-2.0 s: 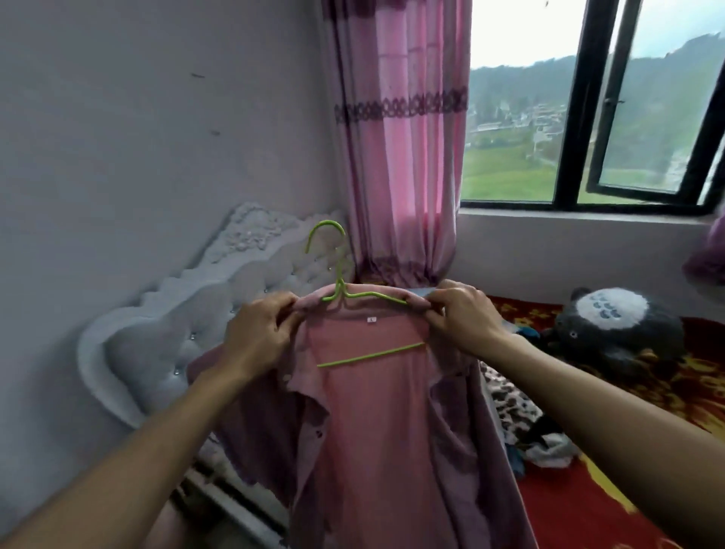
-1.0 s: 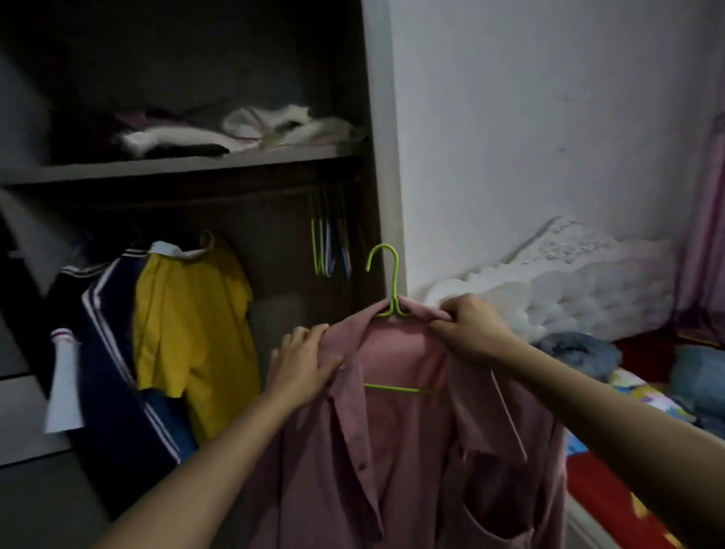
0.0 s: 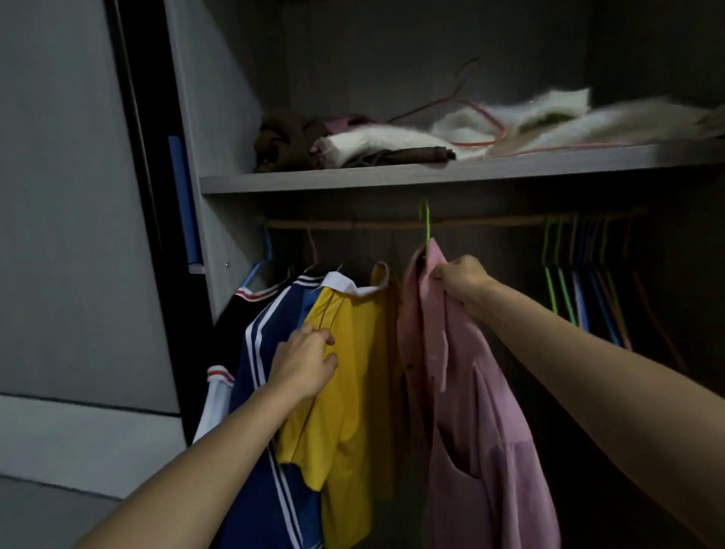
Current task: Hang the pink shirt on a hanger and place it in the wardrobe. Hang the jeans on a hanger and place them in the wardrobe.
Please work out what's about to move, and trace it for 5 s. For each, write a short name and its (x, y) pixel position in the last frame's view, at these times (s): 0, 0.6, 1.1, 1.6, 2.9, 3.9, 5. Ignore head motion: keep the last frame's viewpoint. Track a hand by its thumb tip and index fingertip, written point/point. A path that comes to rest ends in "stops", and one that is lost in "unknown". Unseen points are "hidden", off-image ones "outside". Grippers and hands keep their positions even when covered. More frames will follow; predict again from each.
pink shirt: (470, 413) (373, 362) (348, 388) (348, 388) (348, 388) hidden hidden
lime green hanger: (428, 235) (392, 243) (387, 245) (387, 245) (387, 245) hidden hidden
lime green hanger: (549, 281) (549, 281) (549, 281) (549, 281) (547, 494) hidden hidden
left hand: (337, 349)/(332, 336) (329, 293)/(330, 289) (403, 297)/(405, 293) (554, 338)/(548, 343) outside unknown
right hand: (432, 267)/(432, 277) (381, 282)/(387, 288) (459, 315)/(466, 331) (665, 406)/(677, 412) outside unknown

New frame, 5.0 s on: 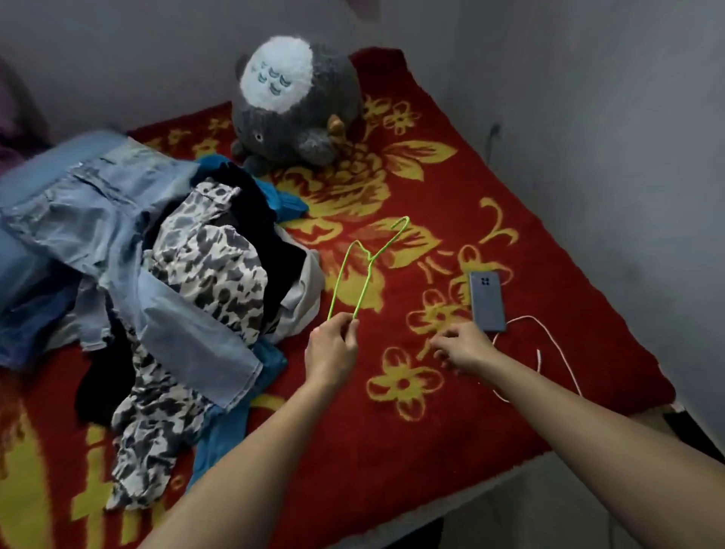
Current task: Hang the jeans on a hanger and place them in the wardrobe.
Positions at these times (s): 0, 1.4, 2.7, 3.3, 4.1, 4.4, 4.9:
lime green hanger: (360, 269) (384, 321) stops
light blue ripped jeans: (130, 249) (130, 249) (143, 358) (193, 417) (134, 459) outside hidden
left hand: (356, 319)/(358, 324) (124, 404)/(127, 399) (150, 472)/(135, 475) (106, 471)/(108, 461) (36, 509)/outside outside unknown
right hand: (431, 341)/(433, 349) (166, 320)/(186, 301) (158, 336)/(181, 332) (251, 402)/(246, 395) (186, 355)/(201, 357) (151, 421)/(160, 411) unknown

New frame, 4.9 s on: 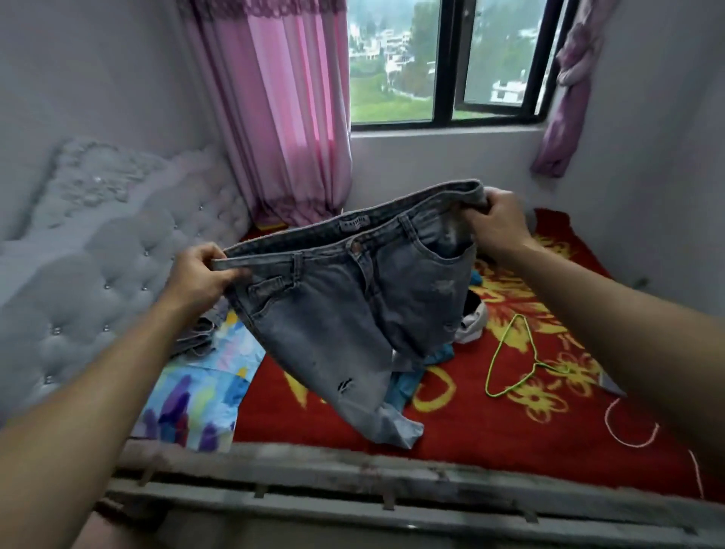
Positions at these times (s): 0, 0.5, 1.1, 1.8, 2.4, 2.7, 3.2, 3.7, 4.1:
light blue ripped jeans: (362, 300) (297, 408) (398, 344) (397, 314) (408, 339) (422, 353) (395, 339) (361, 364) (365, 369)
left hand: (250, 274)/(225, 270) (89, 188)/(28, 176) (307, 280)/(293, 270) (352, 283)/(346, 281) (414, 309)/(421, 306) (448, 320)/(457, 320) (399, 306)/(400, 308) (336, 324)/(342, 317) (355, 394)/(364, 392)
right hand: (461, 210)/(459, 212) (507, 134)/(504, 128) (485, 267)/(488, 267) (441, 281)/(446, 286) (454, 353)/(467, 352) (459, 384)/(469, 386) (426, 378)/(428, 374) (331, 387)/(333, 383) (397, 445)/(401, 434)

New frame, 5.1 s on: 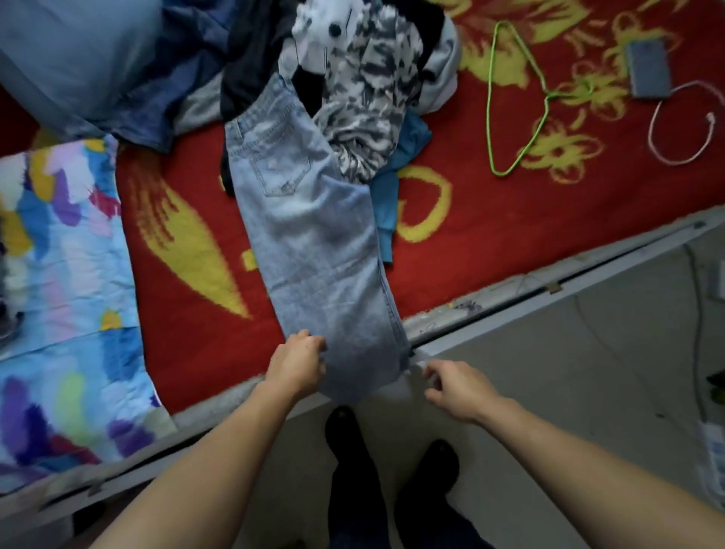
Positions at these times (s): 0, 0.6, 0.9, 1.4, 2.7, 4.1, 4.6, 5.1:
lime green hanger: (527, 98) (527, 98) (520, 90) (525, 58) (231, 46) (263, 176) (273, 208) (268, 219)
light blue ripped jeans: (317, 243) (317, 243) (317, 243) (302, 217) (298, 209) (271, 186) (293, 223) (294, 275)
left hand: (321, 357)/(324, 346) (354, 198)/(351, 194) (359, 173)/(347, 165) (369, 181)/(354, 180) (260, 132)/(262, 123) (245, 98)/(225, 96) (234, 113)/(231, 108) (130, 276)/(126, 274)
right hand: (425, 393)/(423, 377) (473, 205)/(476, 200) (511, 153)/(520, 153) (532, 75)/(520, 88) (272, 66)/(273, 76) (292, 229)/(295, 232) (297, 257)/(304, 261) (269, 231)/(302, 241)

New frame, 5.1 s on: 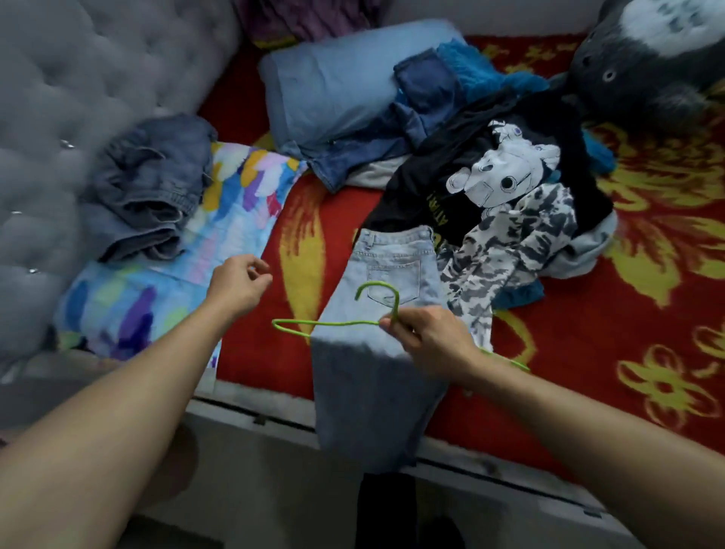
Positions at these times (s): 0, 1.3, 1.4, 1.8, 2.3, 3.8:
lime green hanger: (385, 326) (250, 145) hidden hidden hidden hidden
light blue ripped jeans: (374, 351) (337, 420) (341, 388) (286, 283) (186, 378) hidden
camouflage shorts: (504, 249) (504, 249) (504, 249) (458, 291) (471, 320) (471, 320)
left hand: (270, 278)/(268, 274) (57, 206)/outside outside outside outside unknown
right hand: (378, 317)/(396, 332) outside (634, 158)/(607, 149) (558, 217)/(559, 230) (509, 114)/(503, 103) unknown

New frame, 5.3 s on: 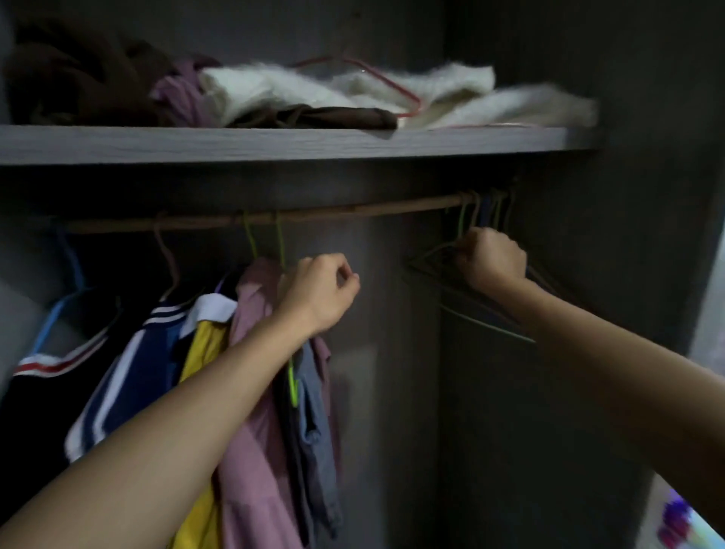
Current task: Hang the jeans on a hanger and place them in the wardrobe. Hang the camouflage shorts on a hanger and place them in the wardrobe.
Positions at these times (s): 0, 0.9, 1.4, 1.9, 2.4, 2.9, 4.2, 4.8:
pale green hanger: (464, 272) (449, 270) (462, 283) outside hidden hidden hidden hidden
left hand: (359, 273)/(348, 281) (389, 303)/(381, 308) (369, 323)/(362, 325) outside/(718, 432) outside outside outside outside
right hand: (458, 253)/(463, 245) (480, 264)/(478, 263) (486, 293)/(493, 294) outside unknown

